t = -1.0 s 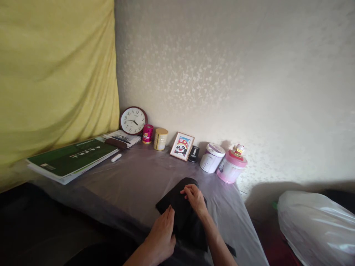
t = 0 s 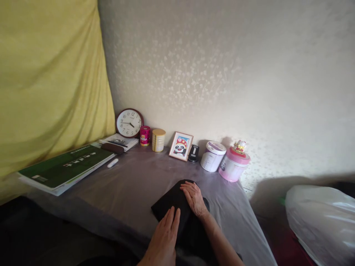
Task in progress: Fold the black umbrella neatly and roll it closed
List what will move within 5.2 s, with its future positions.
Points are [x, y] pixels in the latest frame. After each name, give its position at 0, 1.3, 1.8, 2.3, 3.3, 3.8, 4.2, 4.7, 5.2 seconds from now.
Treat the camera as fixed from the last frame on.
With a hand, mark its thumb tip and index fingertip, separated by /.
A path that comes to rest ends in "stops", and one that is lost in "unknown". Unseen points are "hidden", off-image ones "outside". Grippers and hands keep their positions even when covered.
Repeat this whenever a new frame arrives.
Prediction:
black folding umbrella: [183, 214] [191, 213] [195, 220] [196, 222] [193, 224] [190, 225] [192, 225] [191, 223] [195, 225]
left hand: [166, 251]/[178, 210] [169, 226]/[171, 208] [178, 229]/[178, 220] [178, 248]/[184, 219] unknown
right hand: [185, 190]/[179, 188] [227, 208]/[219, 205] unknown

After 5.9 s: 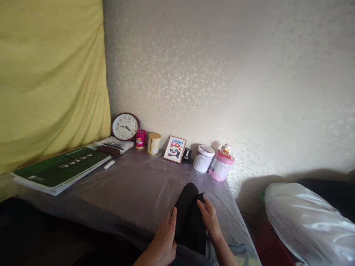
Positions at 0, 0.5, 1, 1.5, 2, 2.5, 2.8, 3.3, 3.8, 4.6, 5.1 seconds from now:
black folding umbrella: [188, 217] [186, 216] [184, 216] [185, 214] [185, 215] [188, 215] [187, 214] [186, 212] [184, 214] [182, 211] [181, 212]
left hand: [172, 245]/[175, 209] [170, 244]/[174, 210] [170, 240]/[173, 206] [170, 242]/[177, 213] [170, 240]/[176, 212] [171, 239]/[177, 211] [171, 239]/[177, 210] [167, 242]/[176, 210] [167, 241]/[174, 210] [167, 238]/[172, 207] [165, 238]/[169, 210]
right hand: [198, 200]/[197, 200] [185, 193]/[186, 190] [182, 196]/[180, 198] [178, 204]/[174, 206] [186, 186]/[181, 187] [210, 204]/[206, 206] [200, 208]/[201, 206] [197, 202]/[196, 202] [188, 193]/[187, 192] [175, 197]/[171, 197] [178, 192]/[173, 196]

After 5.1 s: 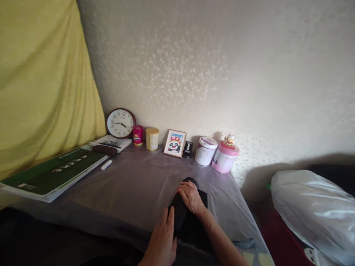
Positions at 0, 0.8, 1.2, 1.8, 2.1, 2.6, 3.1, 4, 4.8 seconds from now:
left hand: [169, 238]/[172, 209] [171, 237]/[173, 208] [171, 236]/[173, 207] [170, 235]/[170, 207] [170, 235]/[170, 206] [170, 237]/[172, 202] [169, 236]/[171, 207] [171, 233]/[170, 206] [170, 231]/[167, 205]
right hand: [180, 189]/[175, 193] [209, 198]/[207, 199] [195, 200]/[197, 195] unknown

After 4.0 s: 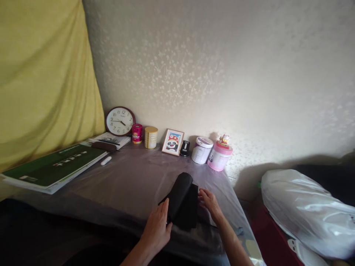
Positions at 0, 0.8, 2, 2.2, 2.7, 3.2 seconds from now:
black folding umbrella: [180, 200] [177, 201] [177, 199] [176, 197] [178, 198] [188, 196]
left hand: [168, 223]/[168, 199] [167, 221]/[165, 199] [163, 228]/[172, 201] [165, 233]/[173, 202] [172, 232]/[177, 203] [190, 214]/[187, 200]
right hand: [200, 189]/[197, 190] [176, 189]/[177, 184] [178, 185]/[184, 182] [175, 184]/[186, 182] [180, 185]/[188, 181] [197, 183]/[194, 182]

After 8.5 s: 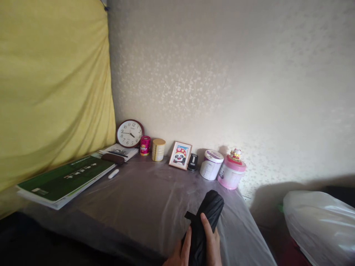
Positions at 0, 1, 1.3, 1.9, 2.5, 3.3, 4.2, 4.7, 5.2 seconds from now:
black folding umbrella: [202, 225] [195, 225] [189, 226] [187, 227] [189, 228] [187, 230] [184, 233] [185, 231] [188, 228]
left hand: [184, 259]/[189, 230] [183, 264]/[185, 220] [176, 262]/[183, 222] [176, 261]/[184, 223] [176, 259]/[187, 227] [175, 265]/[181, 228] outside/[176, 231] outside/[178, 233] outside/[181, 234]
right hand: [203, 217]/[204, 211] [196, 226]/[200, 214] unknown

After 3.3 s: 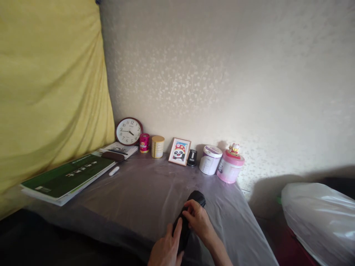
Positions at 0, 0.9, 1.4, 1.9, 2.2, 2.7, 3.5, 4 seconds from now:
black folding umbrella: [186, 222] [183, 225] [184, 222] [187, 220] [183, 221] [183, 217] [218, 226] [224, 224]
left hand: [175, 254]/[181, 220] [165, 264]/[175, 223] [162, 265]/[177, 224] [164, 259]/[180, 225] [166, 245]/[166, 216] [157, 244]/[165, 212] [188, 243]/[190, 222] [199, 245]/[197, 237]
right hand: [186, 212]/[183, 210] [186, 217]/[179, 208] [186, 213]/[180, 212] [211, 224]/[207, 225] [214, 225]/[209, 224] [217, 227]/[212, 225] unknown

